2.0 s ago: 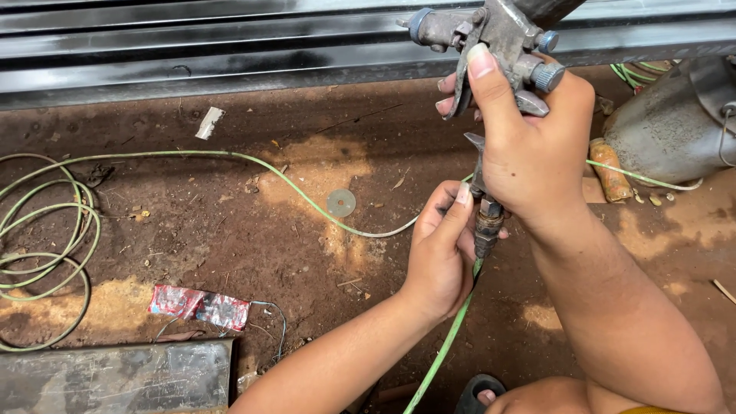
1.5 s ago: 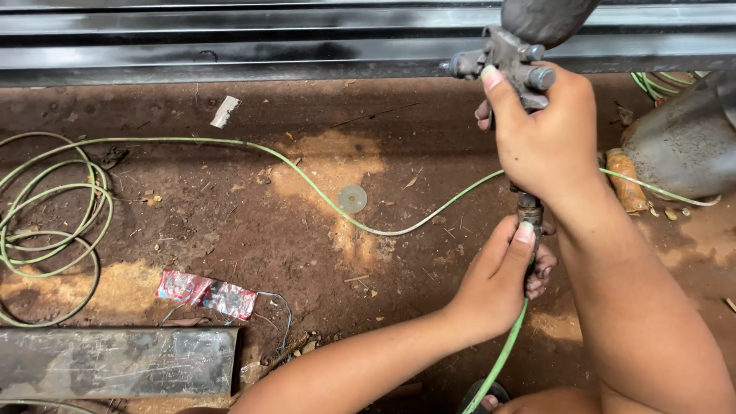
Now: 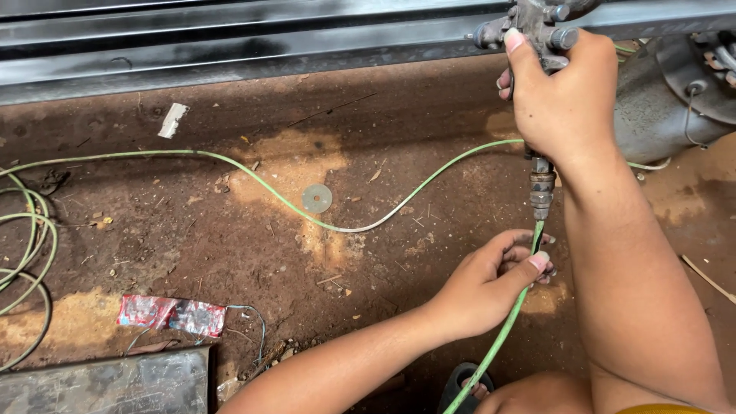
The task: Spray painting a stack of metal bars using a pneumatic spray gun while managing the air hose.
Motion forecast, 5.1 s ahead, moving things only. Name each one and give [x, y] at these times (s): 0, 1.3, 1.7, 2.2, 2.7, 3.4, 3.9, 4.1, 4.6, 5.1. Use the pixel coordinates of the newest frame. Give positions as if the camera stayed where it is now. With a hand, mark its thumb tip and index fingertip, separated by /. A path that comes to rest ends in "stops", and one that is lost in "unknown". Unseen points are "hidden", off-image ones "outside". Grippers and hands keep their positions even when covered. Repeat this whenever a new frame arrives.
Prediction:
metal spray gun with paint cup: [531, 25] [487, 35] [478, 38] [473, 45] [528, 34] [638, 29] [688, 39] [697, 42] [680, 43] [640, 38]
green air hose: [514, 313] [476, 330] [476, 330] [468, 338] [492, 334] [556, 289] [565, 299] [569, 307] [575, 319] [567, 326]
left hand: [542, 259]/[546, 244] [480, 192]/[484, 197] [471, 188]/[485, 195] [500, 223]/[516, 233] [534, 254]/[543, 253] [559, 308]/[565, 291] [564, 325]/[562, 301] [565, 332]/[563, 311] [569, 345]/[566, 334] [572, 354]/[568, 352]
right hand: [515, 36]/[507, 77] [462, 48]/[452, 78] [453, 53]/[444, 85] [452, 54]/[447, 101] [508, 43]/[500, 82] [614, 21]/[613, 48] [671, 16]/[672, 22] [675, 17]/[674, 29] [652, 23]/[657, 30] [603, 18]/[620, 21]

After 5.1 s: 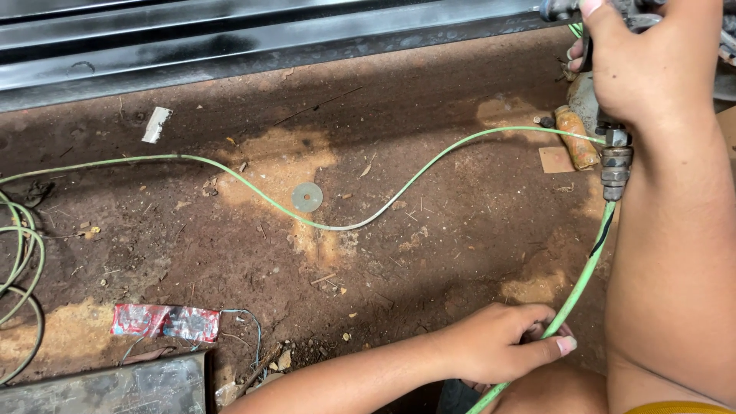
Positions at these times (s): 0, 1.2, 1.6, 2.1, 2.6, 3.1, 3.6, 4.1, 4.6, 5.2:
metal spray gun with paint cup: [627, 12] [510, 18] [446, 19] [451, 19] [374, 56] [362, 67] [366, 67] [366, 67] [358, 61] [431, 53]
green air hose: [561, 316] [367, 346] stops
left hand: [568, 344]/[565, 341] [456, 200]/[486, 206] [443, 176]/[445, 169] [441, 177]/[442, 180] [393, 168]/[423, 173] [382, 167]/[401, 180] [388, 170]/[404, 188] [387, 168]/[401, 189] [382, 158]/[400, 176] [443, 174]/[456, 169]
right hand: outside outside [415, 15]/[396, 52] [417, 17]/[404, 50] [345, 90]/[341, 100] [407, 39]/[404, 70] [396, 32]/[412, 72] [390, 43]/[405, 69] [381, 55]/[402, 53] [394, 88]/[385, 85]

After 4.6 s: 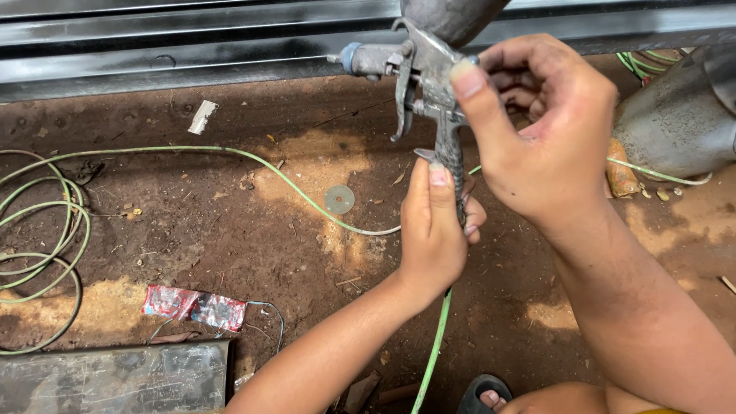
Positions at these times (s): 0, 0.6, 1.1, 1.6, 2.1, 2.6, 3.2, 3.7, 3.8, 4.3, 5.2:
metal spray gun with paint cup: [435, 74] [503, 71] [530, 56] [572, 44] [485, 67] [471, 89] [471, 90] [471, 92] [470, 92] [469, 89] [499, 73]
green air hose: [437, 345] [437, 345] [493, 356] [482, 354] [446, 352] stops
left hand: [442, 169]/[456, 188] [502, 189]/[509, 185] [548, 245]/[547, 251] [564, 248]/[557, 246] [471, 182]/[488, 198] [465, 183]/[477, 201] [465, 184]/[481, 200] [464, 184]/[480, 200] [465, 183]/[480, 200] [465, 178]/[478, 197] [500, 178]/[512, 196]
right hand: [465, 70]/[481, 70] [464, 102]/[453, 99] [503, 61]/[494, 94] [536, 51]/[519, 77] [482, 89]/[492, 82] [503, 80]/[517, 97] [506, 71]/[518, 106] [505, 67]/[518, 105] [505, 65]/[518, 105] [500, 62]/[514, 107] [472, 87]/[467, 120]

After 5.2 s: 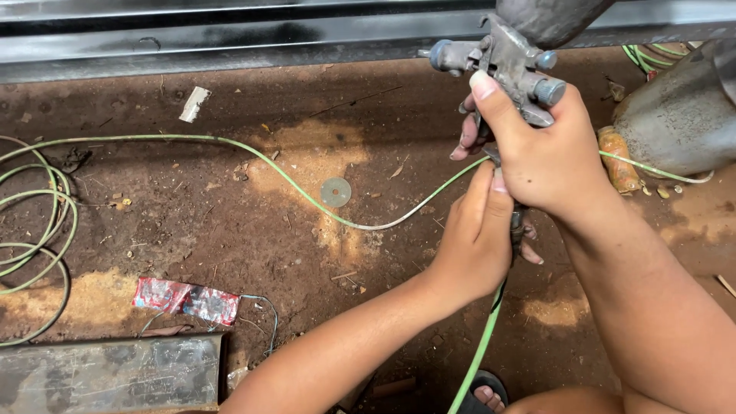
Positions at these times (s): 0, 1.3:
metal spray gun with paint cup: [508, 63] [515, 32]
green air hose: [483, 345] [496, 336]
left hand: [505, 177]/[517, 194] [540, 230]/[522, 250]
right hand: [479, 77]/[472, 113] [487, 27]/[484, 66]

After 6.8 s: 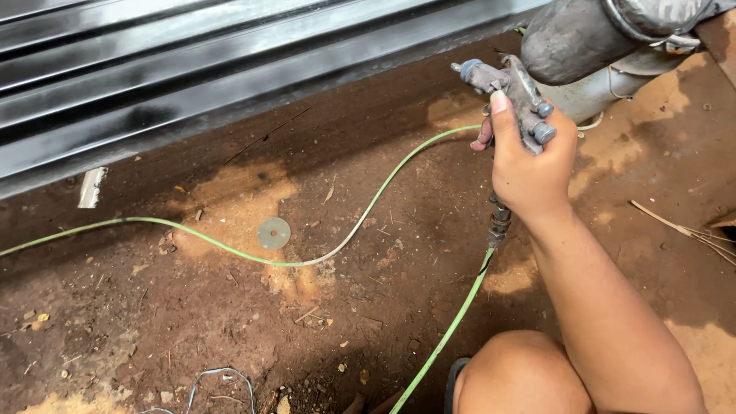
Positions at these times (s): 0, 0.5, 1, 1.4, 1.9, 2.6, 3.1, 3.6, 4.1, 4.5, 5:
metal spray gun with paint cup: [521, 92] [584, 74] outside [671, 2] [587, 33] [497, 52] [448, 63] [359, 88] [284, 118] [252, 135] [301, 111]
green air hose: hidden hidden [495, 310] [528, 357] [366, 370] [336, 368] [207, 375] [191, 386] [195, 381] [197, 376] [207, 366]
right hand: [499, 94]/[488, 134] [563, 70]/[546, 103] outside [646, 9]/[632, 60] [560, 40]/[550, 92] [474, 64]/[471, 115] [424, 78]/[427, 118] [341, 109]/[354, 141] [268, 137]/[292, 167] [241, 164]/[254, 171] [288, 134]/[304, 161]

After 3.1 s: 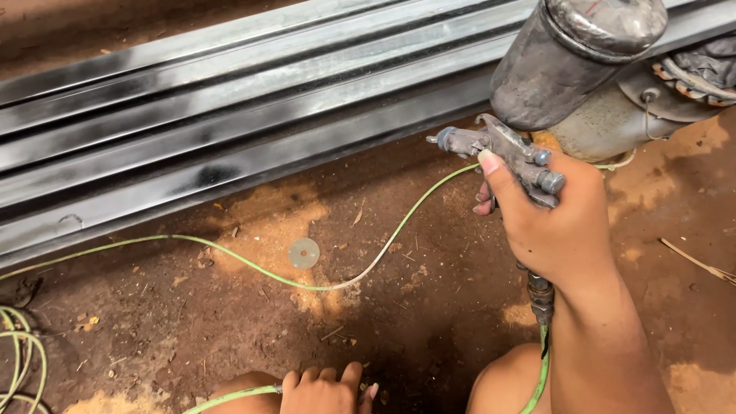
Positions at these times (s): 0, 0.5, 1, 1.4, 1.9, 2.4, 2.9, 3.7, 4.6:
metal spray gun with paint cup: [512, 147] [428, 166] [362, 195] [332, 207] [375, 187] [422, 175] [465, 160] [531, 138] [668, 112]
green air hose: [253, 392] [238, 401] [242, 397] [244, 393] [254, 384] [269, 370] [273, 365] [275, 366] [273, 382]
left hand: [375, 392]/[354, 371] [374, 395]/[344, 383] [385, 399]/[352, 389] [394, 401]/[362, 392] [400, 400]/[367, 387] [410, 396]/[380, 384] [415, 397]/[384, 383] [409, 394]/[377, 379] [401, 399]/[366, 381]
right hand: [488, 159]/[487, 193] [410, 183]/[418, 210] [347, 211]/[366, 237] [322, 233]/[330, 237] [363, 207]/[374, 229] [403, 191]/[415, 219] [446, 171]/[452, 200] [508, 142]/[505, 158] [639, 103]/[623, 134]

